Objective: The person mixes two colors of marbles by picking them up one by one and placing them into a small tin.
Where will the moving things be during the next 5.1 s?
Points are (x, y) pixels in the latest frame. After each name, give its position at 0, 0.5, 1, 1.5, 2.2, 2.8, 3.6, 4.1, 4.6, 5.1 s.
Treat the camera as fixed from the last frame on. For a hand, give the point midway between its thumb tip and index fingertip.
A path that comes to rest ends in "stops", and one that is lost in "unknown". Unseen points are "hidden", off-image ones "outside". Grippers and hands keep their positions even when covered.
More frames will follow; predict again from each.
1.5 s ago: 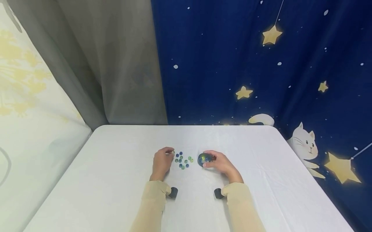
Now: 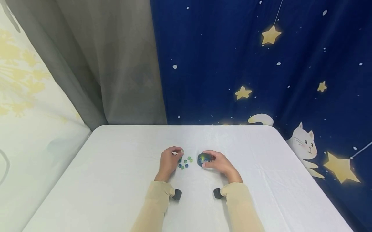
light green glass marble: (182, 152) (187, 153) (190, 153) (192, 153) (193, 153) (196, 154) (201, 155) hidden hidden hidden
left hand: (179, 152) (184, 153) (187, 153) (189, 154) (190, 154) (193, 155) (197, 156) (196, 155) (193, 155) (189, 152)

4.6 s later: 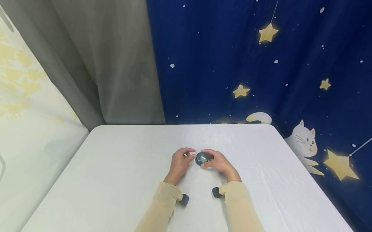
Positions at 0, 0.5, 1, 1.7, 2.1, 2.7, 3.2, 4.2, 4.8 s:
left hand: (192, 154) (187, 151) (181, 149) (175, 148) (173, 151) (172, 155) (172, 158) stops

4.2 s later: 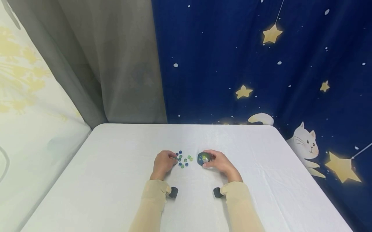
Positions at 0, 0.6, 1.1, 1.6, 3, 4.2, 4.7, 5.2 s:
green glass marble: (176, 159) (177, 159) (177, 157) (178, 155) (184, 154) (191, 154) (194, 154) (197, 154)
left hand: (173, 159) (173, 159) (173, 157) (174, 155) (181, 155) (188, 156) (190, 155) (193, 154)

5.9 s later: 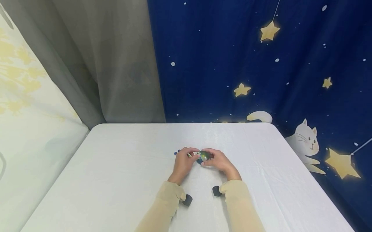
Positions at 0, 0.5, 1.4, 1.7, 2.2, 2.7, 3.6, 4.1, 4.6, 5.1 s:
left hand: (196, 154) (194, 153) (181, 149) (178, 149) (174, 150) stops

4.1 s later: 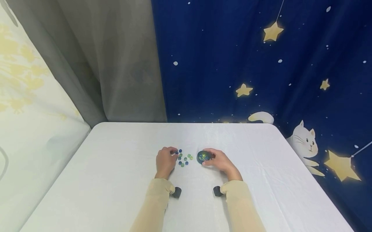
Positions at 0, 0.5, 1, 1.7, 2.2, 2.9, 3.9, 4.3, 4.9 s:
dark blue glass marble: (177, 153) (177, 152) (177, 151) (179, 150) (181, 149) (185, 150) (191, 152) (192, 152) (196, 152)
left hand: (174, 153) (173, 153) (174, 151) (176, 150) (178, 150) (181, 150) (187, 153) (189, 152) (193, 153)

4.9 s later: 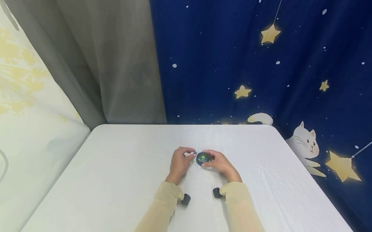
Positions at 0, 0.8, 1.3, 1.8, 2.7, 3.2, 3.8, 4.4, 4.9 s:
left hand: (192, 153) (195, 154) (196, 153) (192, 151) (179, 147) (176, 149) (175, 153) (175, 156) (175, 158)

